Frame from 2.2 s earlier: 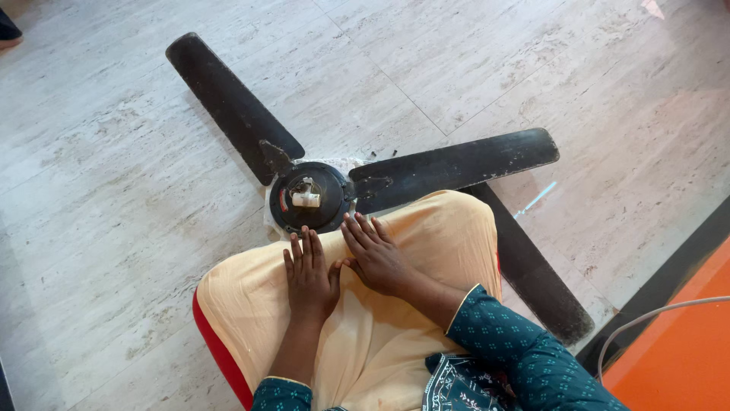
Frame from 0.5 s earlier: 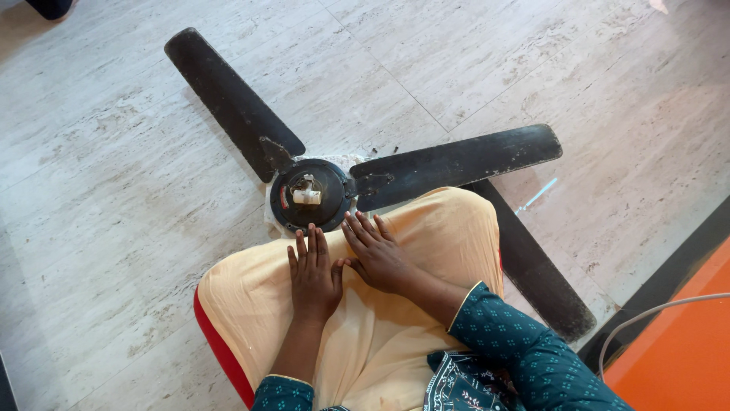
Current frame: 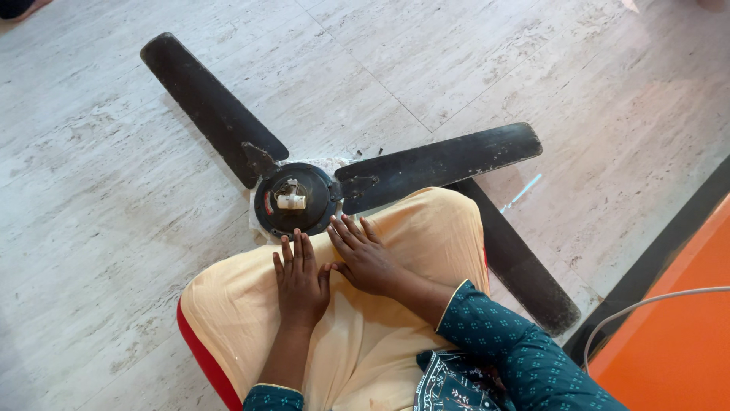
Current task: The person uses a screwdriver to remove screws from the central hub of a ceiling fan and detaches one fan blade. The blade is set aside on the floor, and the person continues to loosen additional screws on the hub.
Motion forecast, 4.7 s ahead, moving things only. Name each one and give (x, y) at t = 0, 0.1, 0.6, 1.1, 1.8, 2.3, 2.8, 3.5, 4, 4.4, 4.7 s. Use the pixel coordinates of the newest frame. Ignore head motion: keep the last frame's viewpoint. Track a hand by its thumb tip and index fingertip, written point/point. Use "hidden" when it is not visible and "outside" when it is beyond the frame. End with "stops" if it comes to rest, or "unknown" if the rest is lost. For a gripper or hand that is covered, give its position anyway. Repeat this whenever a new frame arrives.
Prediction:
green-handled screwdriver: hidden hidden hidden hidden hidden (358, 168) (358, 168) (352, 130) (330, 133) (338, 174) (334, 175)
left hand: (327, 263)/(302, 235) (327, 263)/(302, 235) (327, 265)/(303, 236) (328, 262)/(303, 233) (330, 263)/(303, 232) (295, 207)/(276, 183) (283, 193)/(283, 184) (286, 197)/(285, 188) (287, 201)/(285, 190) (290, 201)/(285, 193) (292, 201)/(283, 196)
right hand: (331, 264)/(331, 226) (330, 265)/(332, 227) (330, 266)/(332, 228) (328, 266)/(331, 225) (332, 264)/(336, 222) (358, 170)/(362, 145) (379, 164)/(391, 159) (356, 140)/(364, 133) (334, 141)/(342, 129) (331, 183)/(337, 172) (327, 184)/(335, 174)

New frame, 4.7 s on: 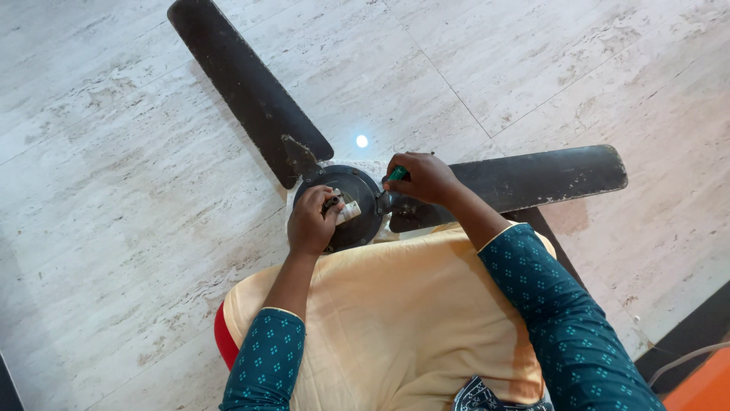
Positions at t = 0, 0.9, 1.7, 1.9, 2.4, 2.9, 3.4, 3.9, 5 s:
green-handled screwdriver: (394, 177) (393, 172) (404, 174) (404, 173) (403, 175) (405, 165) stops
left hand: (342, 203)/(331, 196) (334, 204)/(336, 190) (339, 207)/(335, 195) (341, 207)/(335, 195) (337, 206)/(329, 192) (485, 383)/(530, 398) outside outside outside
right hand: (383, 186)/(392, 174) (391, 175)/(398, 162) (388, 182)/(409, 170) (388, 182)/(408, 170) (389, 178)/(409, 168) (395, 160)/(414, 155) (396, 160)/(415, 155) (395, 160)/(413, 154) (392, 165)/(410, 158)

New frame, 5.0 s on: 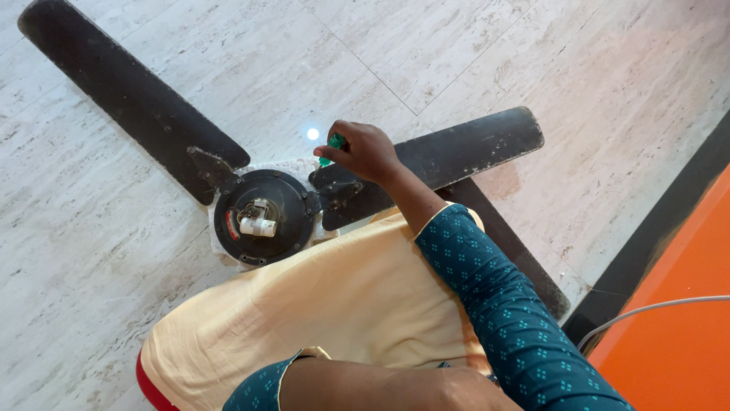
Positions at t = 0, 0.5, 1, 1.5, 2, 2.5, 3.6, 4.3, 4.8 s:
green-handled screwdriver: (328, 154) (328, 154) (332, 155) (334, 157) (322, 171) (319, 173) (321, 172) (316, 178) (311, 180)
right hand: (315, 154)/(335, 144) (315, 155)/(334, 144) (317, 158)/(337, 146) (320, 158)/(341, 147) (317, 168)/(325, 158) (313, 174)/(322, 166) (315, 164)/(326, 156) (319, 174)/(317, 172) (308, 184)/(291, 154)

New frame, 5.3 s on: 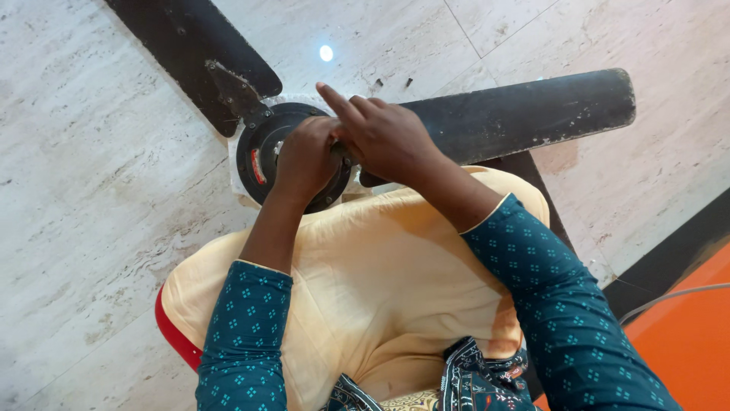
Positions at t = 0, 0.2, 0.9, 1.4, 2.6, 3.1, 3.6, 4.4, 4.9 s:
green-handled screwdriver: (353, 127) (350, 126) (351, 128) (350, 130) (353, 122) (354, 122) (391, 117) (368, 121) (391, 82)
left hand: (342, 139)/(343, 129) (347, 136)/(346, 121) (348, 137)/(349, 124) (350, 133)/(347, 118) (351, 135)/(346, 121) (354, 138)/(345, 124) (345, 145)/(346, 139) (348, 129)/(339, 130) (350, 154)/(348, 148)
right hand: (334, 133)/(324, 87) (340, 135)/(351, 115) (338, 133)/(361, 117) (351, 143)/(342, 124) (348, 135)/(350, 109) (347, 132)/(351, 113) (386, 90)/(385, 69) (353, 137)/(349, 125) (389, 82)/(389, 77)

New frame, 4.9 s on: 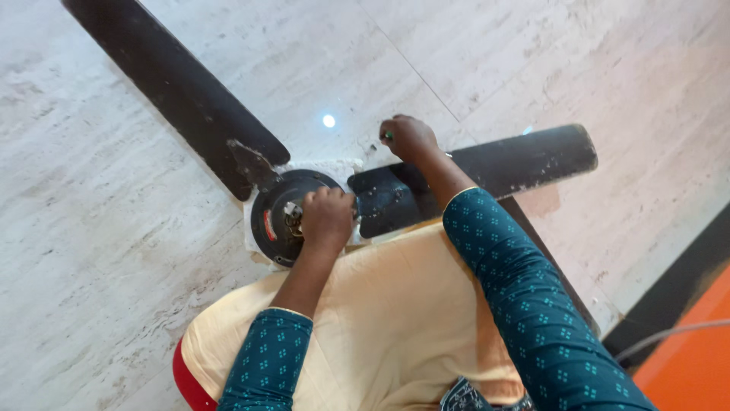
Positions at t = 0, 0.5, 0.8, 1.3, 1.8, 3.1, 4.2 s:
green-handled screwdriver: (387, 137) (374, 139) (367, 122) (361, 181) (359, 189) hidden hidden
left hand: (353, 204)/(351, 199) (347, 198)/(349, 201) (346, 200)/(346, 203) (346, 190)/(344, 191) (349, 197)/(345, 195) (321, 177)/(307, 177) (327, 180)/(308, 166)
right hand: (384, 137)/(385, 133) (381, 138)/(380, 134) (362, 126)/(362, 113) (353, 180)/(358, 170) (360, 189)/(369, 183) (348, 199)/(353, 195) (346, 206)/(340, 190)

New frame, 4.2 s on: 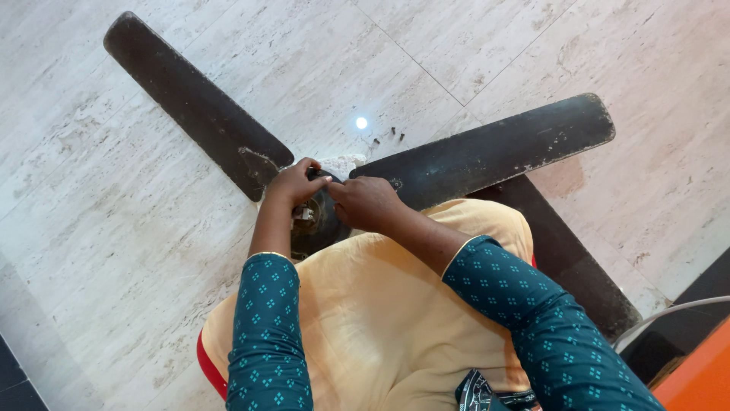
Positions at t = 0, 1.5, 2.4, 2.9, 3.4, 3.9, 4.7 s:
left hand: (330, 181)/(315, 169) (309, 169)/(299, 167) (315, 161)/(300, 162) stops
right hand: (340, 203)/(334, 189) (339, 185)/(352, 180) (338, 180)/(357, 176) (335, 189)/(349, 180) stops

